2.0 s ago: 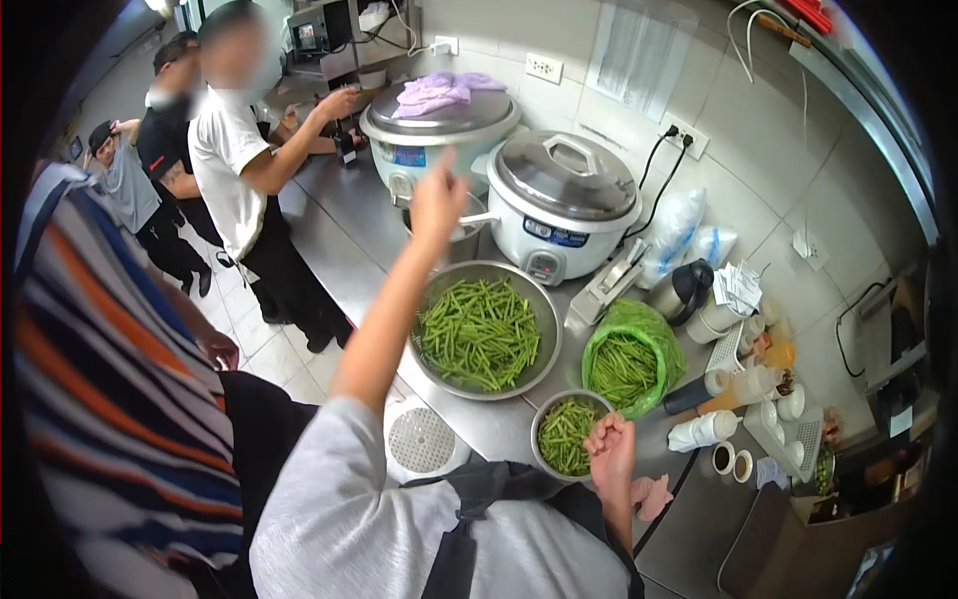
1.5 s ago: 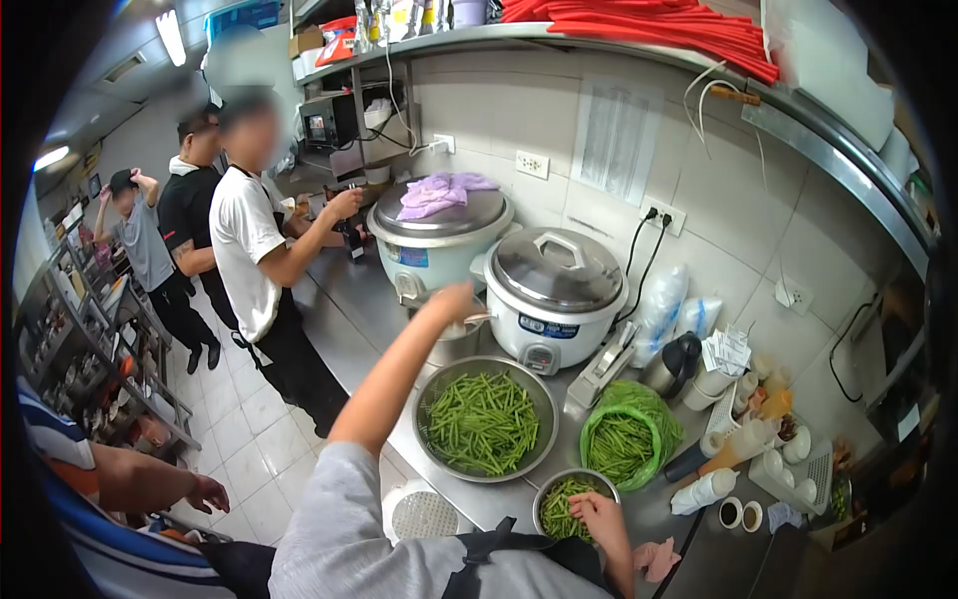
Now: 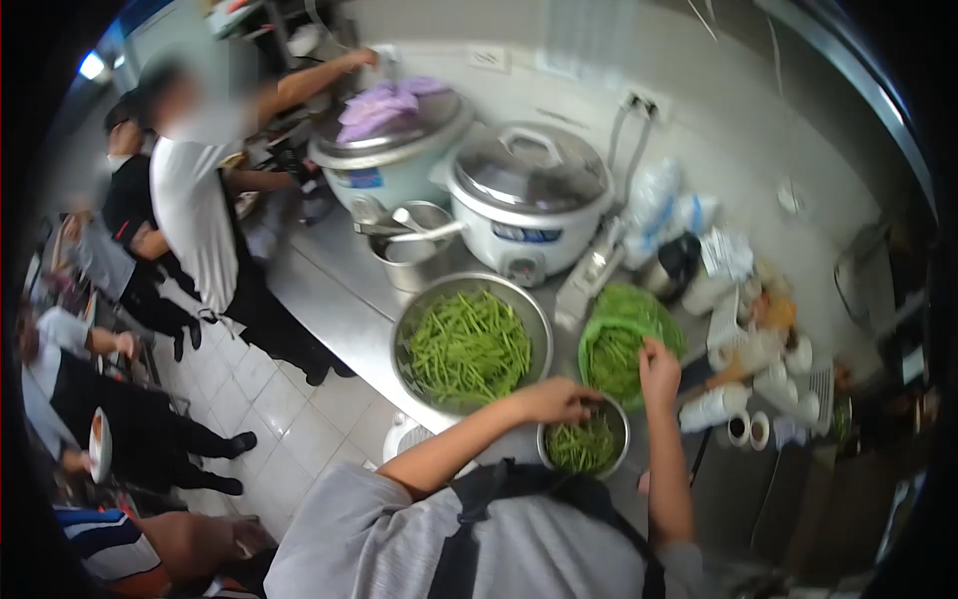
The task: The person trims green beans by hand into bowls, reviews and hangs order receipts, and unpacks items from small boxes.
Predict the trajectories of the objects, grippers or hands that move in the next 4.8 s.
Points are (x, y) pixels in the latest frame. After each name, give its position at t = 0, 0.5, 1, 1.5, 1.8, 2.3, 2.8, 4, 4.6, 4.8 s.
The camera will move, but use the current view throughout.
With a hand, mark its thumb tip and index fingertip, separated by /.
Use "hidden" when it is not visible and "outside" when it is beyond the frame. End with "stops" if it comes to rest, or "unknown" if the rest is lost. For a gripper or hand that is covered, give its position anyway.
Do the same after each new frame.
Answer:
green bean: (641, 344) (601, 396) (572, 392) (562, 381) (577, 403) (567, 422) (483, 341) hidden hidden hidden
left hand: (580, 410)/(600, 395) (600, 387)/(605, 381) (569, 381)/(578, 381) (548, 364)/(556, 354) (557, 406)/(574, 392) (554, 435)/(573, 421) (490, 360)/(494, 328) (619, 368)/(636, 353) (620, 354)/(628, 344) (628, 371)/(641, 361)
right hand: (643, 354)/(646, 342) (609, 399)/(606, 391) (595, 406)/(581, 417) (630, 398)/(616, 404) (600, 405)/(582, 415) (576, 429)/(569, 441) (610, 414)/(607, 418) (615, 431)/(617, 431) (637, 394)/(643, 380) (637, 383)/(642, 363)

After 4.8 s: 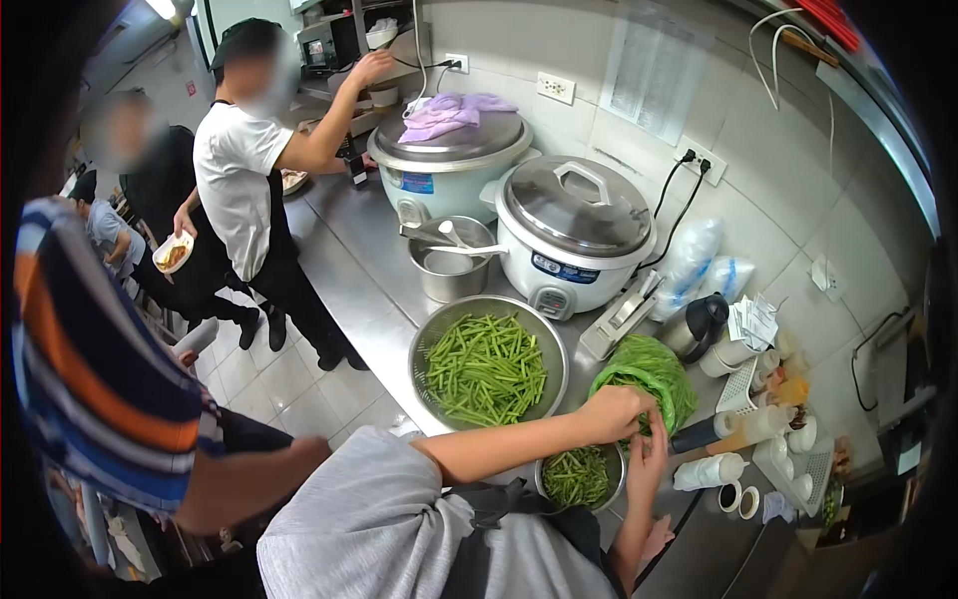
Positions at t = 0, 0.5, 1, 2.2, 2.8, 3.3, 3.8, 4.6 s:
green bean: hidden (618, 407) (600, 432) (603, 437) (598, 442) (583, 444) (570, 475) (457, 428)
left hand: (635, 422)/(649, 415) (604, 402)/(622, 389) (594, 422)/(606, 417) (581, 435)/(590, 427) (590, 445)/(592, 437) (591, 426)/(587, 418) (584, 457)/(582, 453) (463, 430)/(453, 440)
right hand: (640, 435)/(650, 417) (625, 429)/(624, 421) (606, 447)/(601, 445) (616, 442)/(626, 423) (606, 447)/(601, 444) (597, 464)/(593, 459) (563, 493)/(567, 490) (531, 444)/(529, 440)

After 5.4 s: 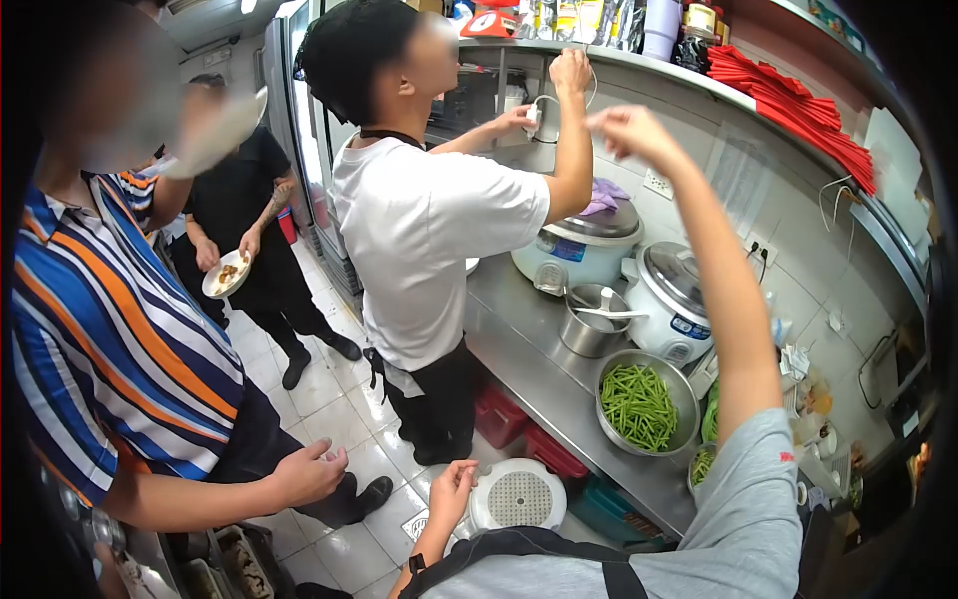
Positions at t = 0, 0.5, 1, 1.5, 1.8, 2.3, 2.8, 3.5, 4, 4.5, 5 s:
small black cardboard box: hidden hidden hidden hidden hidden hidden (468, 213) (468, 213) (468, 213) (442, 211) (417, 219)
left hand: (474, 469)/(477, 466) (487, 395)/(475, 377) (623, 429)/(627, 424) (384, 567)/(332, 541) (204, 570)/(198, 510) (181, 446)/(190, 441) (180, 388)/(186, 392) (251, 306)/(253, 299) (353, 216)/(362, 204) (390, 204)/(401, 193) (393, 203)/(405, 184)
right hand: (591, 126)/(590, 130) (564, 446)/(572, 445) (562, 466)/(543, 470) outside/(386, 568) outside/(205, 573) (208, 391)/(209, 402) (288, 351)/(294, 357) (394, 213)/(395, 215) (438, 183)/(459, 173) (427, 189)/(447, 181) (393, 197)/(416, 189)

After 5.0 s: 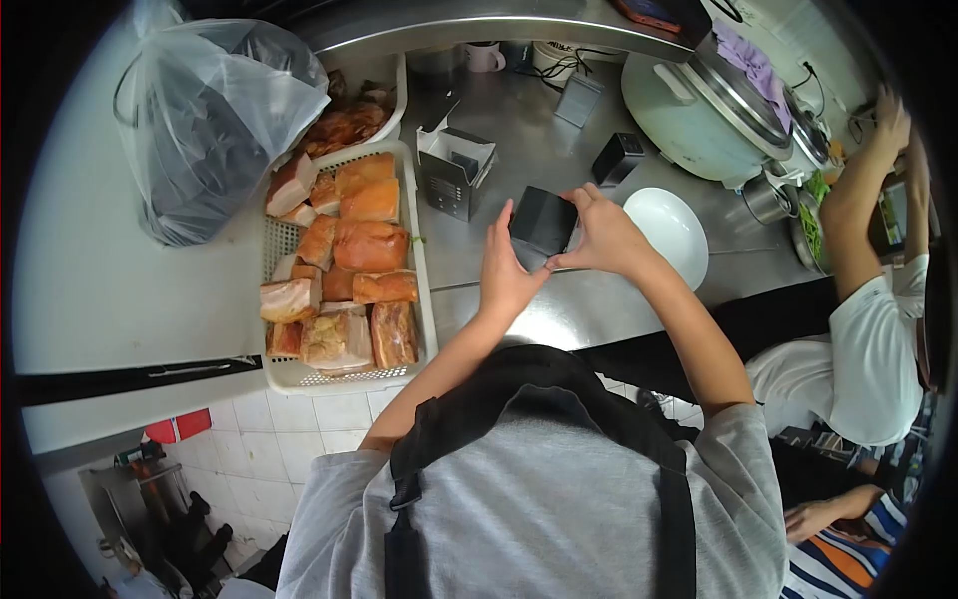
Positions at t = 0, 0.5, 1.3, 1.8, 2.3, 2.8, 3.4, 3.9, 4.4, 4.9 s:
small black cardboard box: (542, 226) (535, 234) (544, 238) (539, 254) (540, 265) (552, 255) (559, 247) (560, 243) (554, 243) (549, 246)
coiled black cable: hidden hidden hidden (529, 244) (529, 244) (529, 244) (529, 244) (529, 244) (551, 229) (543, 244)
coiled white cable: hidden hidden hidden (474, 240) (474, 240) (474, 240) (474, 240) (474, 240) (474, 240) (495, 236)
left hand: (556, 269)/(515, 203) (532, 270)/(479, 195) (532, 244)/(495, 199) (488, 240)/(480, 214) (495, 241)/(503, 225) (502, 241)/(509, 211) (506, 238)/(505, 207) (524, 253)/(519, 218) (536, 258)/(522, 228) (528, 256)/(520, 237)
right hand: (557, 262)/(569, 194) (540, 265)/(548, 201) (553, 238)/(578, 169) (566, 230)/(589, 193) (583, 243)/(591, 232) (583, 242)/(578, 226) (593, 235)/(593, 211) (574, 243)/(572, 221) (550, 252)/(561, 242) (568, 249)/(570, 235)

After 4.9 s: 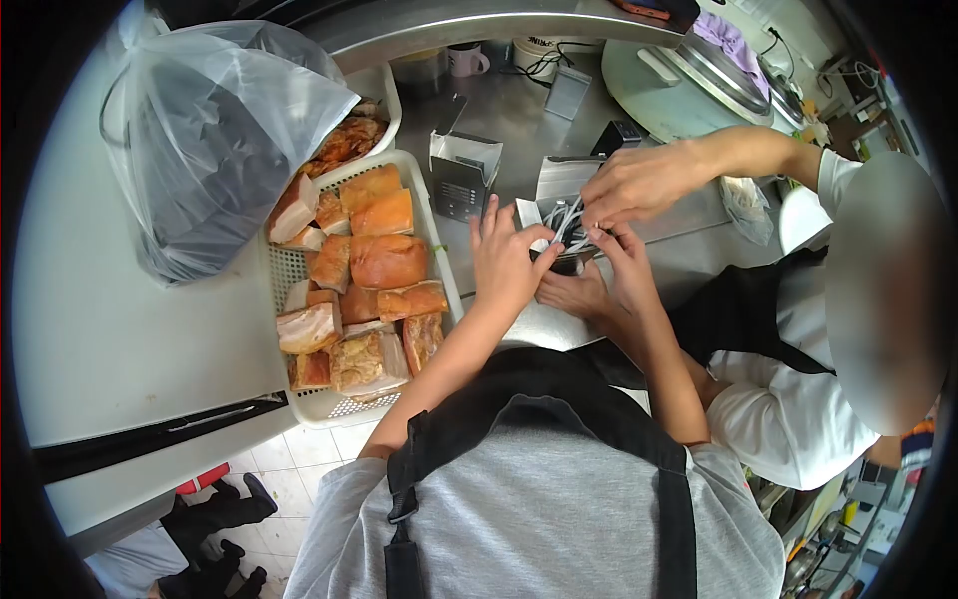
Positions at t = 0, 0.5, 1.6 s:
small black cardboard box: (564, 240) (571, 238) (602, 218)
coiled black cable: (582, 234) (603, 231) (736, 174)
coiled white cable: (566, 225) (581, 214) (637, 162)
left hand: (556, 249)/(546, 232) (564, 242)/(557, 225) (597, 207)/(600, 183)
right hand: (594, 238)/(593, 224) (596, 246)/(602, 209) (740, 154)/(723, 146)

